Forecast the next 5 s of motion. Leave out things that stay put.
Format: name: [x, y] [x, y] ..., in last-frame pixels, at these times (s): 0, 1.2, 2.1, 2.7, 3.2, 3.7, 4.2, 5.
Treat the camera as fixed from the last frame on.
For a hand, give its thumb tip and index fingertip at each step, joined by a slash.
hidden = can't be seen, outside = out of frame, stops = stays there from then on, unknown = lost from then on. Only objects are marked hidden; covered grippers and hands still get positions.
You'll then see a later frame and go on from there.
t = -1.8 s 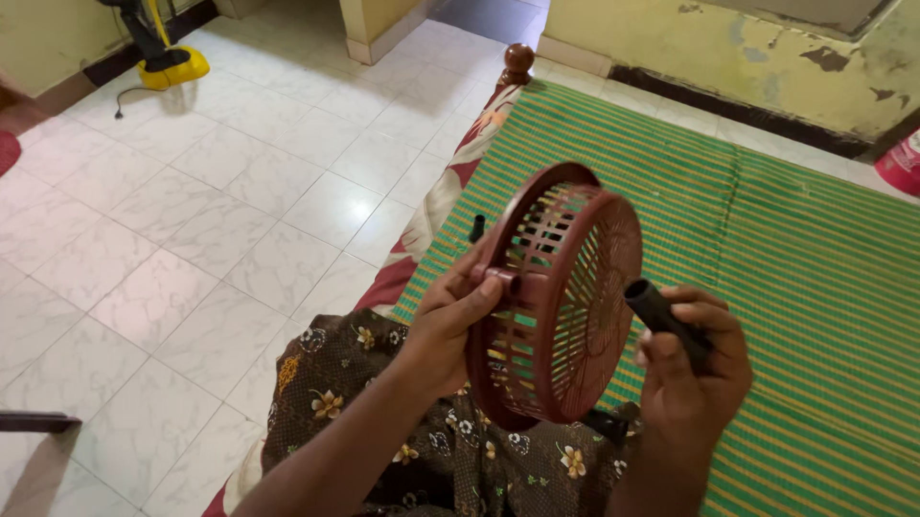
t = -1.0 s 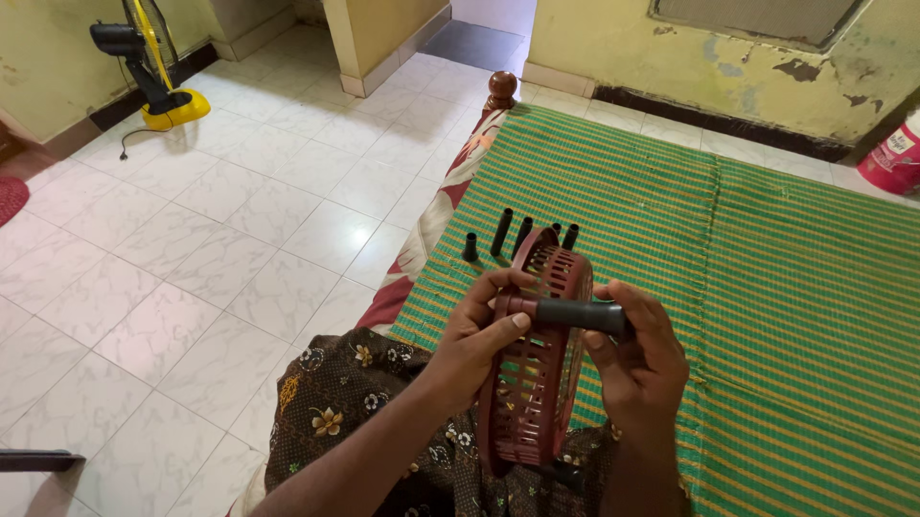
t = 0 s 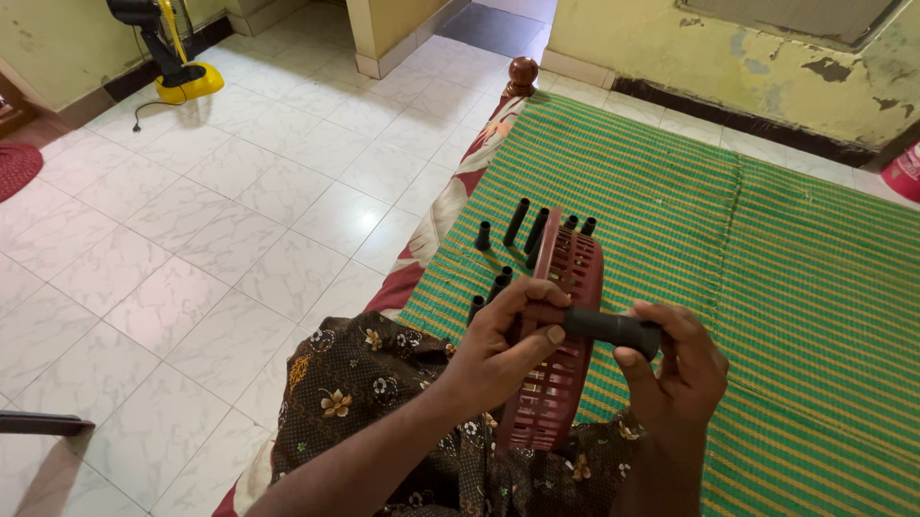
maroon plastic basket: [555, 342] [554, 344] [559, 339] [573, 320] [568, 272] [549, 264] [536, 258] [538, 231]
black plastic tube leg: [611, 329] [607, 341] [615, 354] [629, 367] [633, 362] [620, 355] [608, 354] [600, 343]
left hand: [556, 335]/[560, 306] [556, 339]/[563, 313] [564, 352]/[571, 325] [577, 364]/[587, 334] [585, 359]/[598, 332] [576, 353]/[588, 325] [573, 361]/[587, 333] [571, 359]/[581, 336]
right hand: [619, 346]/[645, 308] [628, 361]/[637, 325] [643, 349]/[638, 341] [656, 375]/[659, 351] [656, 375]/[653, 350] [639, 359]/[627, 335] [625, 351]/[618, 333] [650, 336]/[601, 327]

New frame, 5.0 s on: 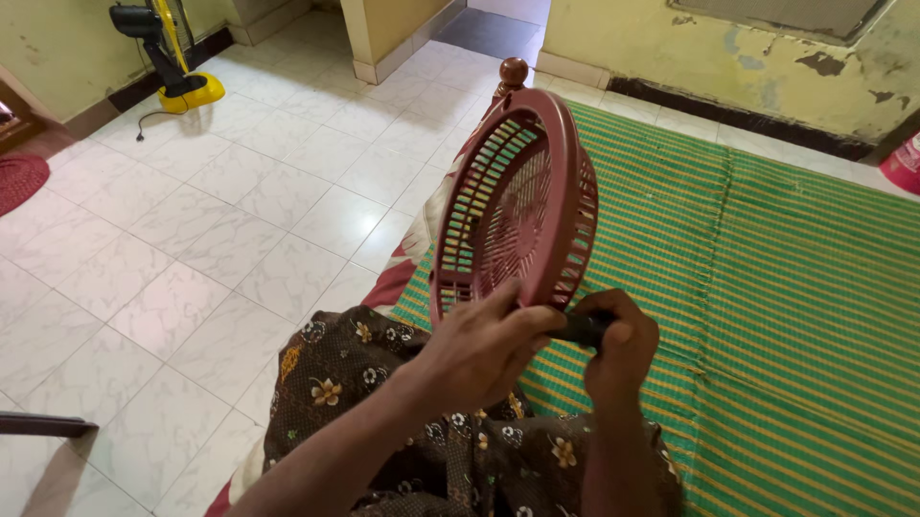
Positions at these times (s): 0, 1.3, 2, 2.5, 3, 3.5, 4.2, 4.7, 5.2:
maroon plastic basket: [515, 218] [27, 296] outside [79, 134] outside outside outside outside outside
black plastic tube leg: [581, 329] [235, 335] [44, 329] [111, 165] [235, 40] outside outside outside outside
left hand: [548, 342]/[558, 319] [73, 369]/[84, 330] outside [79, 188]/[87, 175] outside outside outside outside outside
right hand: [627, 319]/[584, 314] [183, 384]/[284, 286] [18, 366]/[92, 299] [109, 183]/[135, 151] [230, 17]/[253, 44] outside outside outside outside

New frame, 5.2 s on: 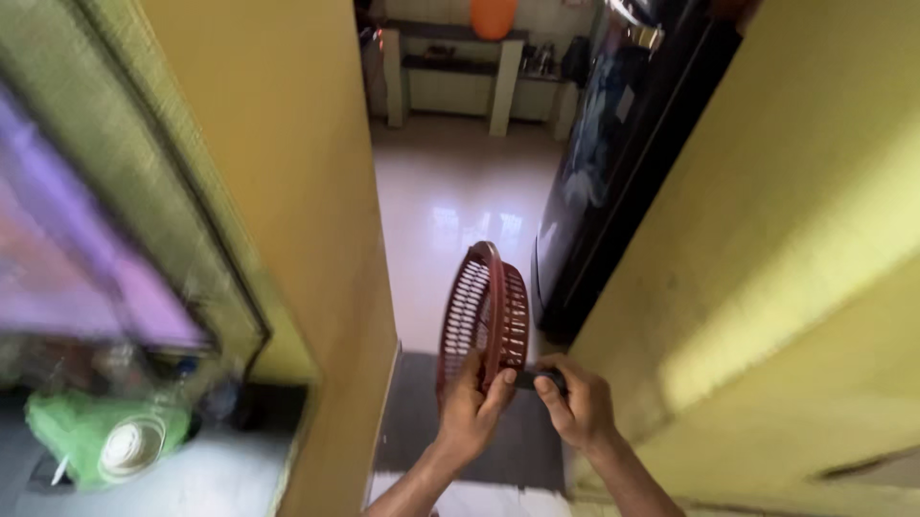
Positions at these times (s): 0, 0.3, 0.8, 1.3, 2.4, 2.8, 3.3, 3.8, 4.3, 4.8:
maroon plastic basket: [484, 327] [516, 252] [506, 185] [464, 114] [523, 15] [546, 6] outside outside outside outside
black plastic tube leg: [536, 379] [552, 297] [523, 201] [481, 136] [541, 50] [551, 11] outside outside outside outside
left hand: [509, 371]/[502, 366] [537, 290]/[531, 276] [503, 210]/[501, 202] [463, 127]/[467, 130] [530, 34]/[526, 34] [543, 13]/[541, 20] [529, 3]/[528, 12] outside outside outside
right hand: [545, 378]/[547, 381] [567, 273]/[567, 292] [524, 196]/[537, 203] [484, 125]/[493, 138] [545, 39]/[545, 56] [551, 5]/[556, 18] outside/[545, 2] outside/[536, 4] outside outside

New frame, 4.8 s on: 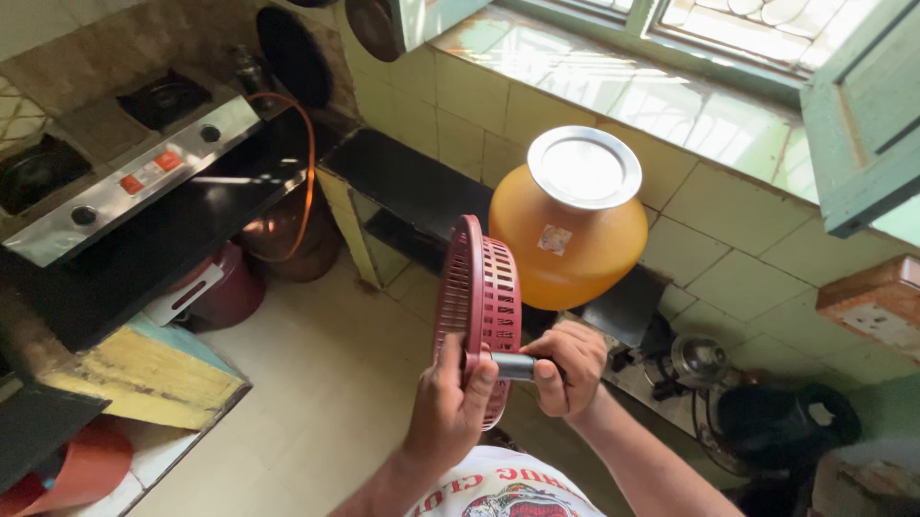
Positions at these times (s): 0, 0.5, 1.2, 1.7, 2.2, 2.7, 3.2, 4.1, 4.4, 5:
maroon plastic basket: [477, 316] [420, 320] [379, 336] [370, 335] [358, 308] [382, 288] [373, 298] [384, 305] [361, 302] [489, 343]
black plastic tube leg: [520, 368] [468, 355] [434, 380] [420, 382] [414, 355] [454, 347] [446, 348] [446, 356] [442, 361] [526, 414]
left hand: [491, 360]/[479, 341] [431, 360]/[427, 338] [401, 394]/[397, 378] [390, 396]/[385, 383] [385, 372]/[381, 358] [434, 360]/[415, 343] [422, 362]/[411, 346] [418, 368]/[410, 356] [417, 376]/[404, 362] [496, 411]/[492, 383]
right hand: [534, 361]/[529, 349] [467, 367]/[489, 338] [445, 370]/[455, 352] [434, 385]/[445, 355] [424, 360]/[439, 335] [466, 332]/[475, 332] [448, 318]/[466, 336] [457, 348]/[468, 335] [450, 331]/[453, 353] [543, 408]/[549, 404]

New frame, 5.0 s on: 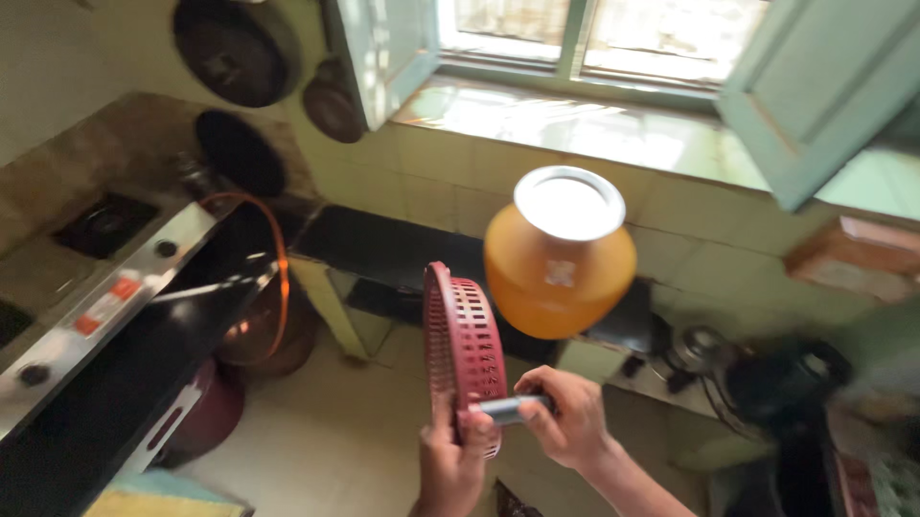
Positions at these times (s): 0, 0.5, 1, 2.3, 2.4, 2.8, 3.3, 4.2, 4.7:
maroon plastic basket: [463, 356] [524, 370] [503, 499] hidden hidden hidden hidden hidden hidden
black plastic tube leg: [513, 409] [577, 432] outside hidden hidden hidden hidden hidden hidden
left hand: [486, 415]/[476, 393] [565, 438]/[537, 407] outside unknown
right hand: [525, 398]/[531, 395] [595, 409]/[588, 425] outside unknown

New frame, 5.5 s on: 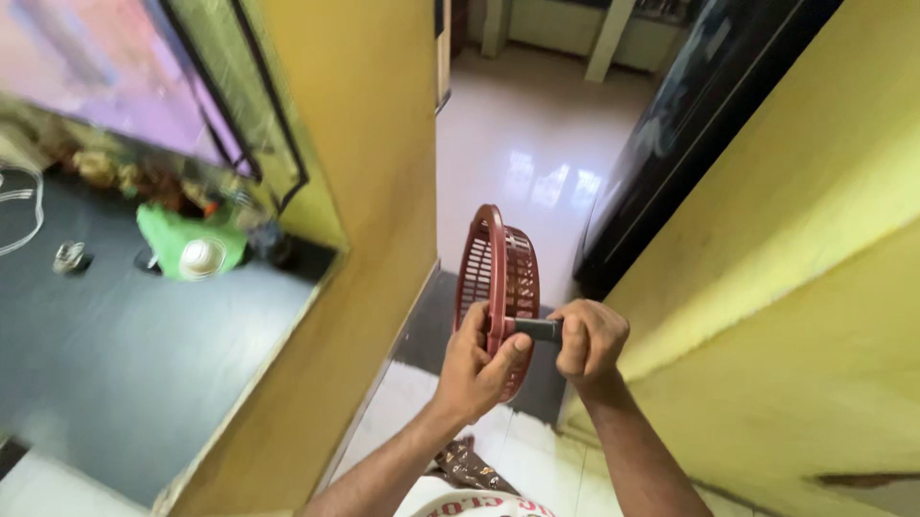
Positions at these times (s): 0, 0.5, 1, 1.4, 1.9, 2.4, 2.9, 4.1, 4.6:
maroon plastic basket: [497, 294] [470, 455] outside outside outside hidden hidden hidden hidden
black plastic tube leg: [542, 330] [511, 500] outside outside outside hidden hidden hidden hidden
left hand: [524, 334]/[508, 308] [466, 486]/[463, 461] outside outside outside unknown
right hand: [566, 308]/[556, 315] outside/[531, 480] outside outside outside unknown

